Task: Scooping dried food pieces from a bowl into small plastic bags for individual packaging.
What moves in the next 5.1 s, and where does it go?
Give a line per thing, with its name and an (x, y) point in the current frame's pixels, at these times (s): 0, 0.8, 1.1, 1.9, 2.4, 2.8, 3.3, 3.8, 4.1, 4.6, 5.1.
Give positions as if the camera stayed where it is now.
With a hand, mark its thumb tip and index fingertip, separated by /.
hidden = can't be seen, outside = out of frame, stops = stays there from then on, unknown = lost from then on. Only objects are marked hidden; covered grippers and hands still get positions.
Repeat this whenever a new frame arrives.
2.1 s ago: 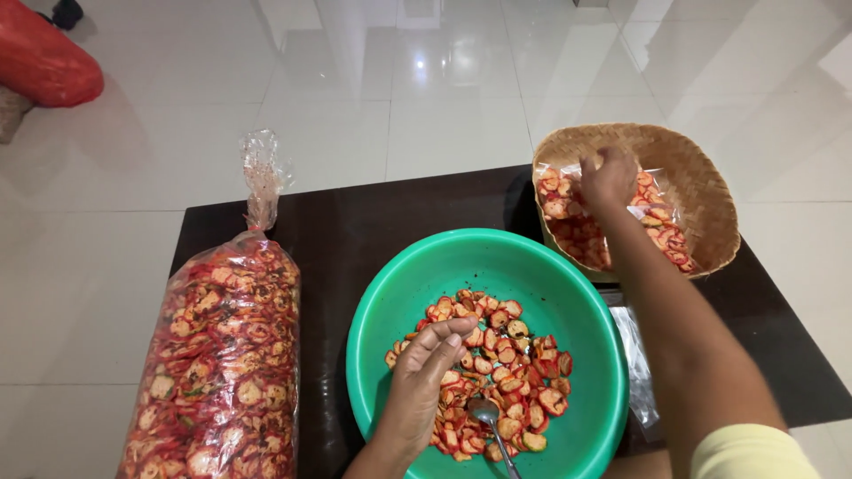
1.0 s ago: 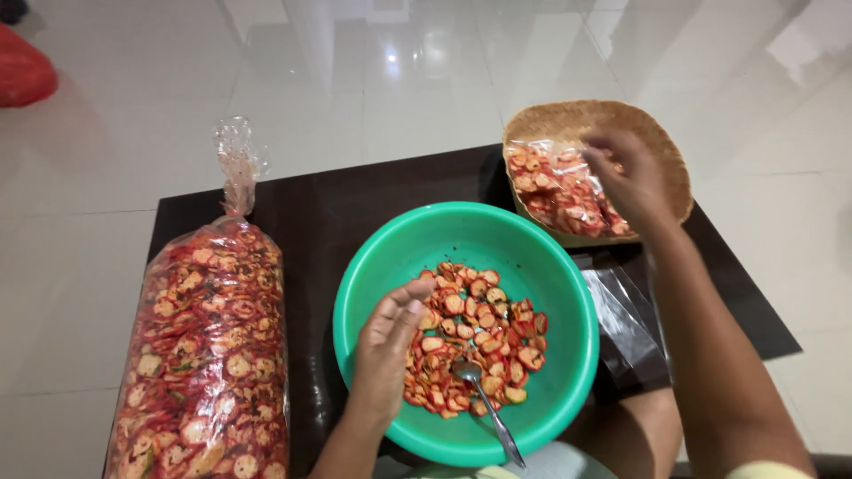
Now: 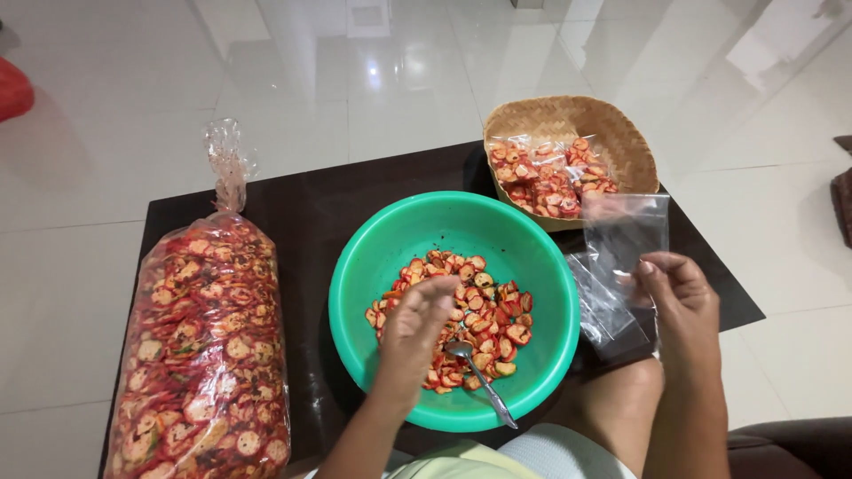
small clear plastic bag: (626, 250) (405, 282) (413, 291) (449, 285) (449, 320) (444, 319) (436, 313) (429, 331) (425, 347) (401, 340) (402, 329)
left hand: (451, 304)/(453, 280) (410, 306)/(413, 270) (429, 314)/(433, 284) (422, 316)/(430, 289) (420, 323)/(439, 302) (416, 312)/(434, 291) (422, 323)/(388, 247) (449, 324)/(451, 314) (455, 334)/(459, 319) (422, 312)/(435, 306) (417, 301)/(430, 295)
right hand: (642, 271)/(640, 263) (459, 313)/(478, 273) (466, 308)/(467, 289) (531, 274)/(525, 277) (510, 294)/(518, 239) (517, 285)/(528, 244) (505, 281)/(508, 248) (477, 292)/(468, 255) (462, 322)/(452, 254) (506, 244)/(504, 238) (519, 227)/(509, 241)

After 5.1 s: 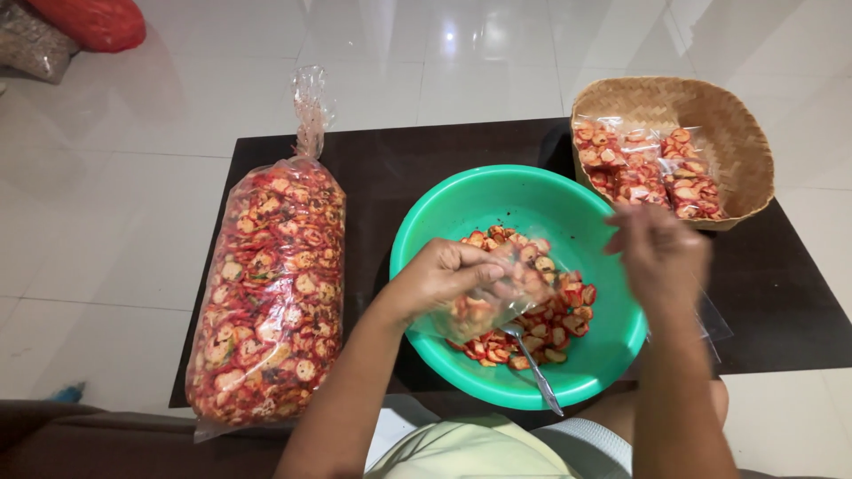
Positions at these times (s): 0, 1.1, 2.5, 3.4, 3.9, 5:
metal spoon: (531, 363) (531, 363) (530, 338) (534, 264) (547, 263) (520, 287)
small clear plastic bag: (485, 295) (478, 230) (408, 232) (401, 238) stops
left hand: (495, 273)/(508, 270) (503, 290)/(475, 177) (405, 212)/(405, 207) (399, 220)/(402, 215) stops
right hand: (616, 215)/(601, 228) (556, 254)/(544, 234) (548, 367)/(546, 352) (548, 260)/(538, 260) (572, 268)/(557, 259) (538, 285)/(531, 281)

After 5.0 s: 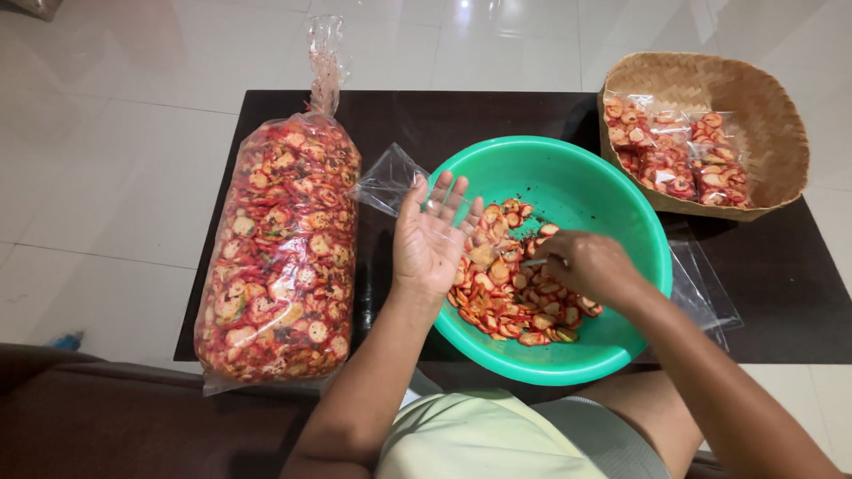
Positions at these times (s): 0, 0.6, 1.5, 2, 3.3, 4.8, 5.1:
metal spoon: (535, 262) (588, 248) (547, 201) (616, 167) (682, 137) (499, 287) (581, 241)
small clear plastic bag: (423, 204) (428, 206) (450, 192) (532, 213) (481, 169) (473, 169) (473, 170)
left hand: (421, 181)/(422, 178) (422, 184)/(435, 182) (454, 180)/(436, 162) (441, 215)/(500, 166) (446, 203)/(451, 177) (443, 202)/(445, 178) (442, 205)/(444, 181)
right hand: (553, 262)/(545, 257) (621, 255)/(605, 242) (583, 206)/(572, 196) (646, 173)/(641, 160) (728, 162)/(736, 144) (533, 288)/(523, 288) (608, 245)/(604, 248)

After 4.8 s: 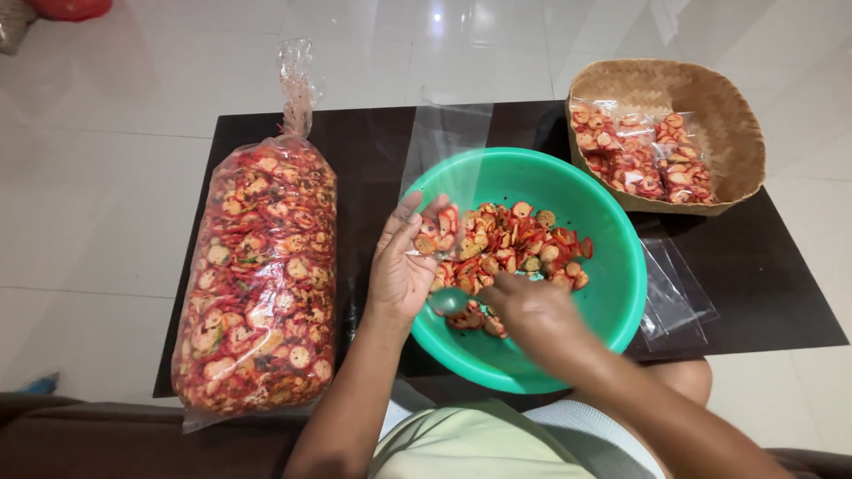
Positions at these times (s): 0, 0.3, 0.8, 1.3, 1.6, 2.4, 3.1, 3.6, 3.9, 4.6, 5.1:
metal spoon: (477, 298) (555, 247) (529, 216) (522, 299) (599, 226) (495, 282) (562, 217) (556, 219) (595, 215) (614, 195) (548, 208)
small clear plastic bag: (443, 184) (443, 185) (449, 187) (446, 183) (452, 186) (455, 186) (462, 199) (455, 196) (473, 205) (517, 235) (510, 234)
left hand: (416, 218)/(416, 193) (415, 221)/(416, 197) (416, 221)/(417, 196) (414, 219)/(415, 195) (418, 224)/(420, 200) (419, 222)/(420, 198) (426, 235)/(423, 213) (421, 229)/(423, 209) (431, 238)/(439, 218) (464, 263)/(480, 245) (463, 266)/(478, 234)
right hand: (510, 297)/(501, 297) (581, 249)/(577, 252) (547, 212)/(545, 217) (556, 293)/(556, 302) (630, 232)/(627, 231) (523, 282)/(516, 285) (575, 214)/(570, 219) (576, 229)/(569, 219) (624, 221)/(615, 215) (646, 199)/(637, 185) (589, 208)/(580, 196)

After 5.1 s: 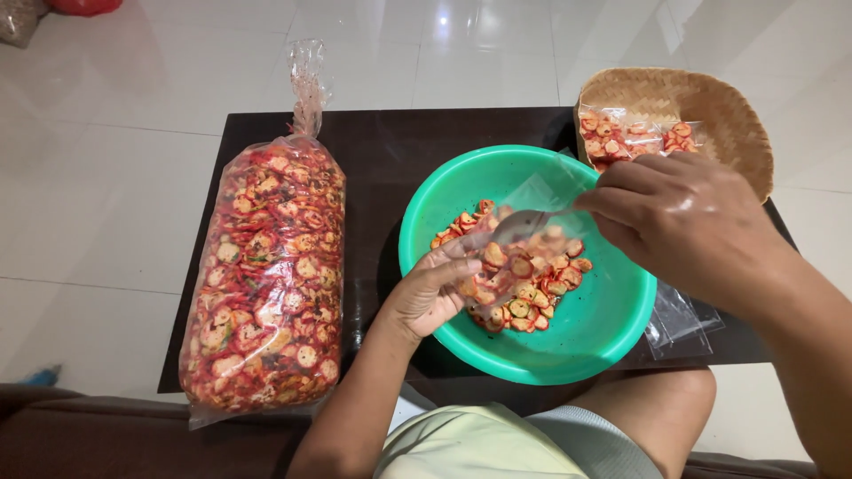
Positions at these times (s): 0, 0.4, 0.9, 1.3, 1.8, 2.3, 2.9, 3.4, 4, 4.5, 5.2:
metal spoon: (559, 214) (619, 165) (523, 267) (582, 223) (600, 219) (573, 229) (650, 209) (634, 201) (557, 212) (577, 195) (704, 182)
small clear plastic bag: (519, 239) (504, 222) (468, 196) (464, 193) (470, 195) (475, 198) (500, 216) (524, 234) (517, 239) (518, 236) (507, 206)
left hand: (472, 270)/(487, 238) (459, 262)/(467, 233) (430, 226)/(432, 203) (427, 228)/(429, 204) (428, 235)/(433, 209) (433, 234)/(440, 210) (454, 241)/(462, 220) (472, 258)/(485, 234) (483, 269)/(493, 230) (481, 268)/(493, 229) (469, 245)/(476, 221)
right hand: (601, 214)/(592, 203) (685, 171)/(672, 154) (546, 266)/(544, 261) (604, 230)/(606, 230) (620, 221)/(622, 224) (592, 234)/(592, 232) (697, 217)/(691, 206) (676, 205)/(675, 191) (596, 208)/(589, 202) (615, 188)/(614, 183) (745, 212)/(746, 190)

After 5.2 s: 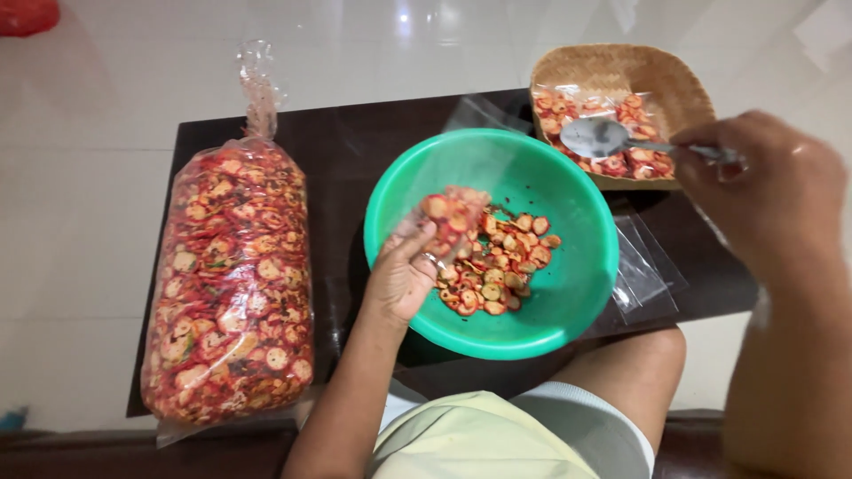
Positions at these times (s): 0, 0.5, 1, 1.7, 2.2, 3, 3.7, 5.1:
metal spoon: (642, 144) (541, 263) (533, 239) (492, 173) (482, 206) (586, 145) (549, 167) (470, 262)
small clear plastic bag: (463, 186) (472, 185) (437, 181) (419, 173) (416, 176) (447, 197) (471, 220) (409, 191)
left hand: (429, 228)/(435, 204) (439, 230)/(436, 206) (412, 223)/(407, 202) (400, 210)/(397, 191) (404, 203)/(398, 186) (415, 231)/(417, 201) (438, 254)/(441, 221) (401, 222)/(390, 205)
right hand: (681, 168)/(679, 147) (566, 263)/(562, 262) (551, 238)/(551, 240) (511, 165)/(512, 163) (499, 201)/(494, 193) (624, 138)/(612, 133) (584, 160)/(573, 149) (495, 251)/(484, 239)

